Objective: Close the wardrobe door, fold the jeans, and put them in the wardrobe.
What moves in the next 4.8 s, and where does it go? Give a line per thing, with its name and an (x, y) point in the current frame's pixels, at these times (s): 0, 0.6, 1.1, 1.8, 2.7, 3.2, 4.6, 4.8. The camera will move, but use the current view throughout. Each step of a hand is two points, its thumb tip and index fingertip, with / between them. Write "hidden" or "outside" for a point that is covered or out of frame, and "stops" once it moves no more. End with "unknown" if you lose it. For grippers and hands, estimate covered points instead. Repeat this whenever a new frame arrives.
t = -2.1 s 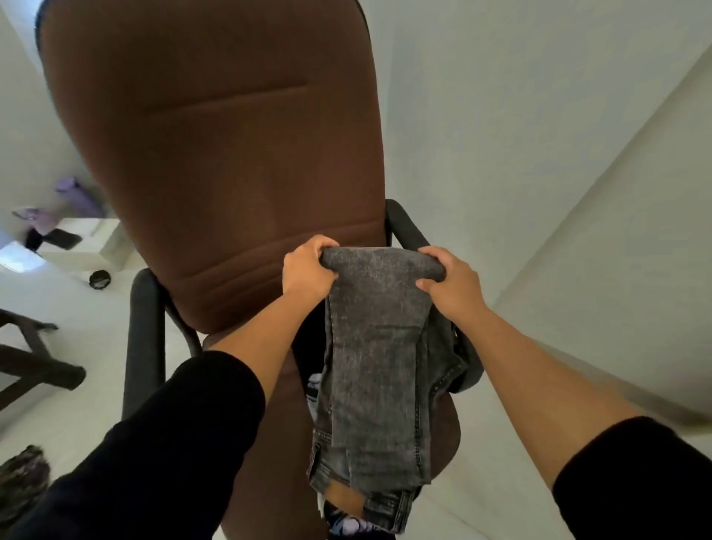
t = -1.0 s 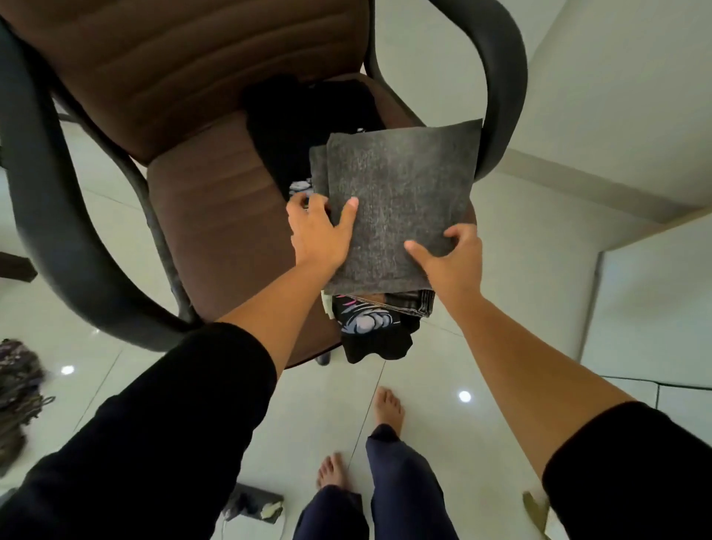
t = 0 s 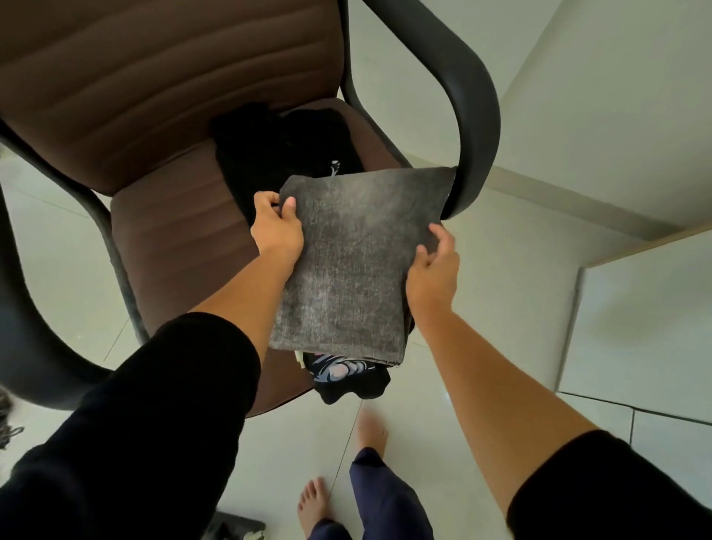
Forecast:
grey jeans: (356, 262) (355, 262) (349, 253) hidden hidden hidden hidden outside
left hand: (291, 199)/(285, 205) (298, 257)/(269, 236) (302, 261)/(269, 186) unknown
right hand: (425, 245)/(431, 224) (372, 283)/(425, 248) (401, 268)/(419, 209) unknown

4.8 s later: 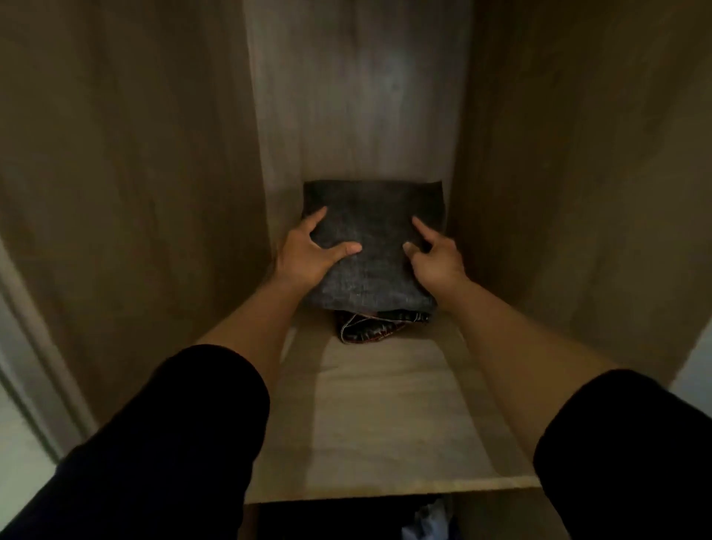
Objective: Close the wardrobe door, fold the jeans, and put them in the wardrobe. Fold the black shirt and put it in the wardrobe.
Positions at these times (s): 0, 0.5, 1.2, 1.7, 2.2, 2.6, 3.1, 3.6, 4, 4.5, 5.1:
grey jeans: (373, 247) (363, 271) (366, 261) (366, 261) (366, 261) (366, 261) hidden hidden hidden hidden hidden
left hand: (358, 243)/(326, 207) (351, 267)/(327, 251) (323, 289)/(315, 270) (171, 454)/(218, 363) unknown
right hand: (407, 240)/(414, 213) (384, 266)/(391, 252) (406, 307)/(425, 287) (471, 441)/(475, 372) unknown

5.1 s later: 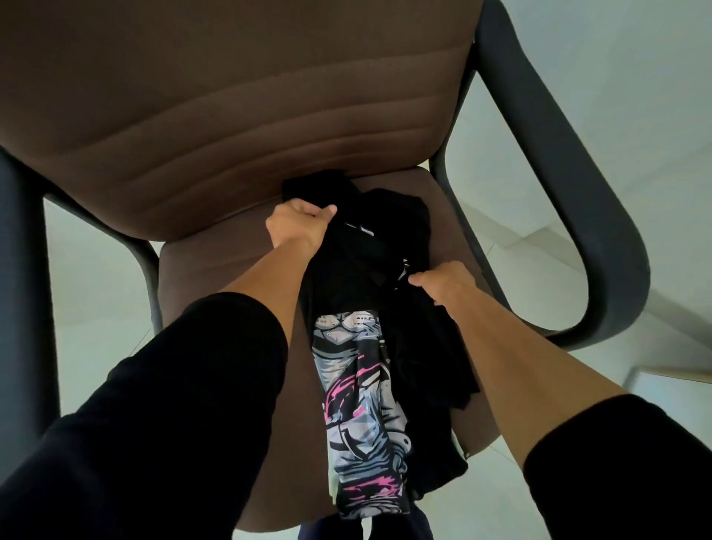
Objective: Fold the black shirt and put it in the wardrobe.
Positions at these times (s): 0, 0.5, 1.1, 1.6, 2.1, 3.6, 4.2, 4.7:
black printed shirt: (380, 334) (378, 352) (384, 389) (379, 395) hidden hidden hidden hidden
left hand: (331, 203)/(322, 215) (303, 264)/(317, 248) (322, 308)/(321, 300) (311, 303)/(301, 304) unknown
right hand: (410, 278)/(427, 284) (406, 304)/(422, 320) (442, 343)/(436, 324) (415, 335)/(415, 346) unknown

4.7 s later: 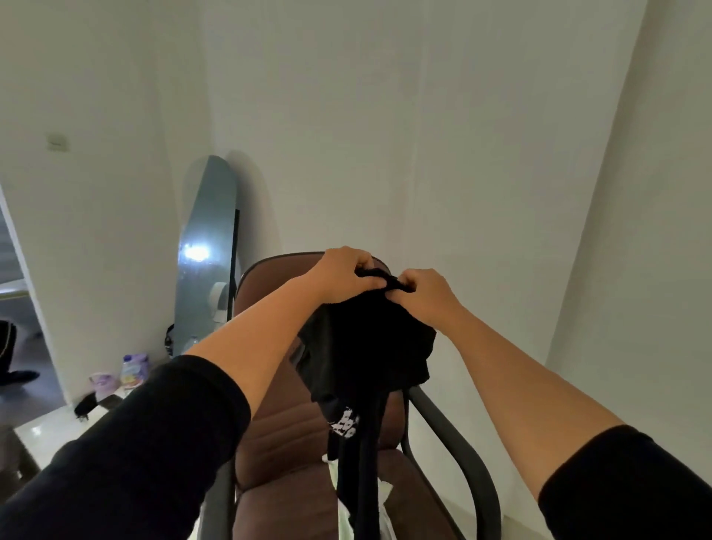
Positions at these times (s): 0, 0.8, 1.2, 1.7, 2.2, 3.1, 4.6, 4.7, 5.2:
black printed shirt: (362, 367) (344, 420) (317, 392) (326, 433) outside outside outside outside (357, 513)
left hand: (383, 281)/(368, 281) (370, 301)/(350, 309) (325, 303)/(342, 285) (276, 340)/(310, 296) (256, 327)/(278, 332) (285, 410)/(334, 432) (339, 537)/(344, 498) outside/(345, 505) (332, 448)/(340, 420)
right hand: (387, 294)/(399, 297) (376, 303)/(374, 279) (353, 327)/(337, 292) (357, 317)/(346, 297) (447, 370)/(425, 345) (469, 434)/(425, 451) (380, 522)/(372, 494) (380, 529)/(367, 497) (387, 448)/(371, 420)

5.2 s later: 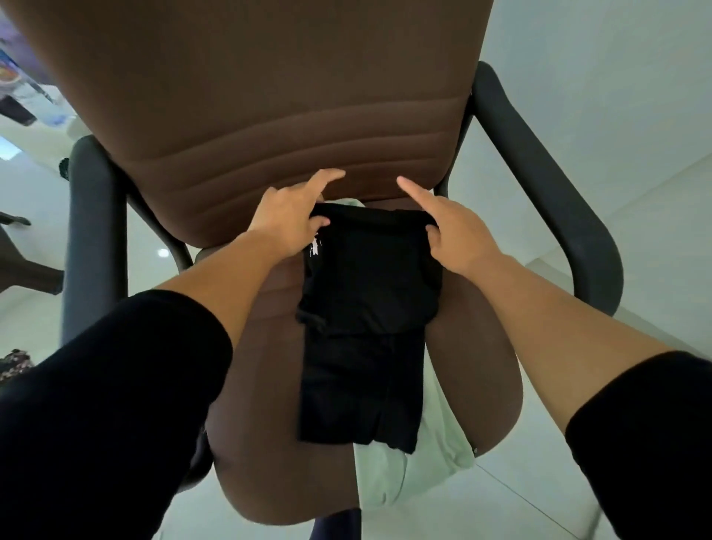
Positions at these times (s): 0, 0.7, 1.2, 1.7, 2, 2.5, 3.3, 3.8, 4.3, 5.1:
black printed shirt: (367, 317) (370, 392) (365, 381) (361, 375) (365, 372) (364, 377) hidden hidden hidden hidden
left hand: (324, 216)/(337, 167) (348, 409)/(313, 358) (334, 373)/(310, 344) (312, 307)/(317, 301) (305, 306)/(312, 301) (344, 385)/(322, 341) outside unknown
right hand: (429, 222)/(403, 172) (384, 419)/(410, 367) (378, 392)/(415, 344) (409, 321)/(401, 307) (422, 324)/(415, 315) (373, 408)/(395, 353) unknown

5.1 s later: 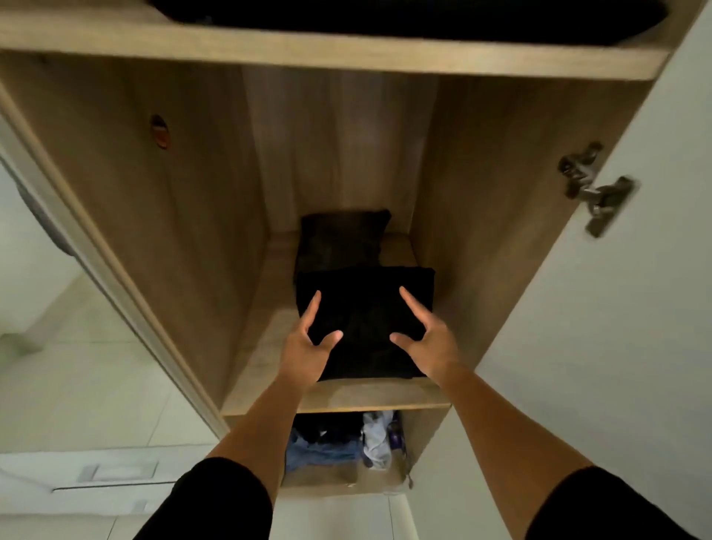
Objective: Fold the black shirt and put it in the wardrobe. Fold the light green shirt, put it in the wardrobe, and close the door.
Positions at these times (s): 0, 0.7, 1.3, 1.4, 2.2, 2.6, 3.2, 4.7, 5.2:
black printed shirt: (365, 323) (341, 347) (330, 362) (330, 362) hidden hidden hidden hidden hidden
left hand: (338, 330)/(318, 289) (323, 348)/(308, 324) (261, 405)/(239, 362) (214, 457)/(194, 392) unknown
right hand: (391, 335)/(399, 286) (356, 339)/(364, 322) (333, 379)/(357, 341) (305, 421)/(335, 368) unknown

